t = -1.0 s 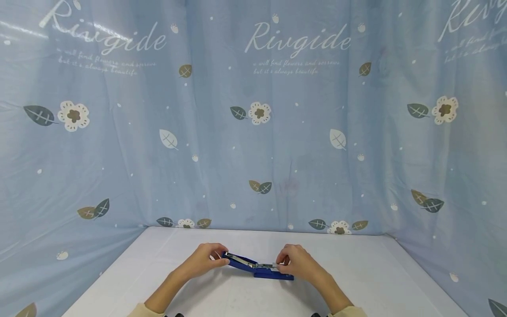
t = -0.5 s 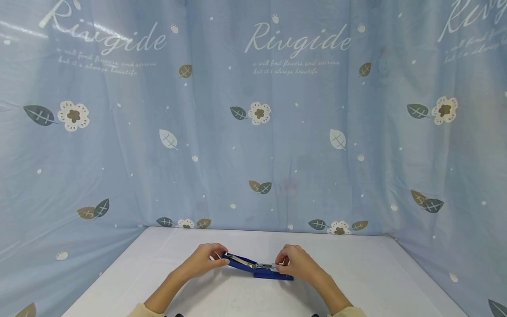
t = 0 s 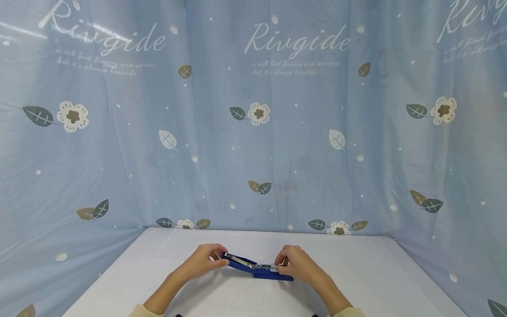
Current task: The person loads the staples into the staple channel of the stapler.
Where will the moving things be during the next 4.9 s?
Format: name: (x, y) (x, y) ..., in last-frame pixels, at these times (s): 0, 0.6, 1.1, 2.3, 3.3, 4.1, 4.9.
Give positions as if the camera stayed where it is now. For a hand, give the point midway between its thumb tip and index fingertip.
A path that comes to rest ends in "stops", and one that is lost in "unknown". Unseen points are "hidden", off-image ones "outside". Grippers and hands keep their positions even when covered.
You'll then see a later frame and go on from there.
left hand: (226, 261) (226, 261) (226, 261) (226, 261) (226, 261) (227, 257) (236, 250)
right hand: (274, 270) (274, 271) (274, 271) (286, 274) (290, 278) stops

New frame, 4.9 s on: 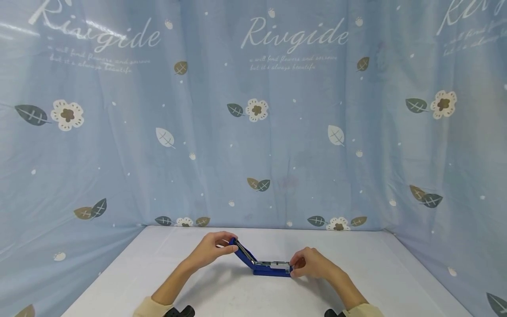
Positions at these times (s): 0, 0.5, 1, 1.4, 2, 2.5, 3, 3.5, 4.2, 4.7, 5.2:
blue stapler: (259, 266) (261, 266) (262, 265) (262, 265) (265, 265) (268, 263) (271, 263) (273, 263) stops
left hand: (235, 247) (246, 241) (255, 240) (259, 241) (265, 243) (275, 249) (281, 252) (281, 256) (279, 262) stops

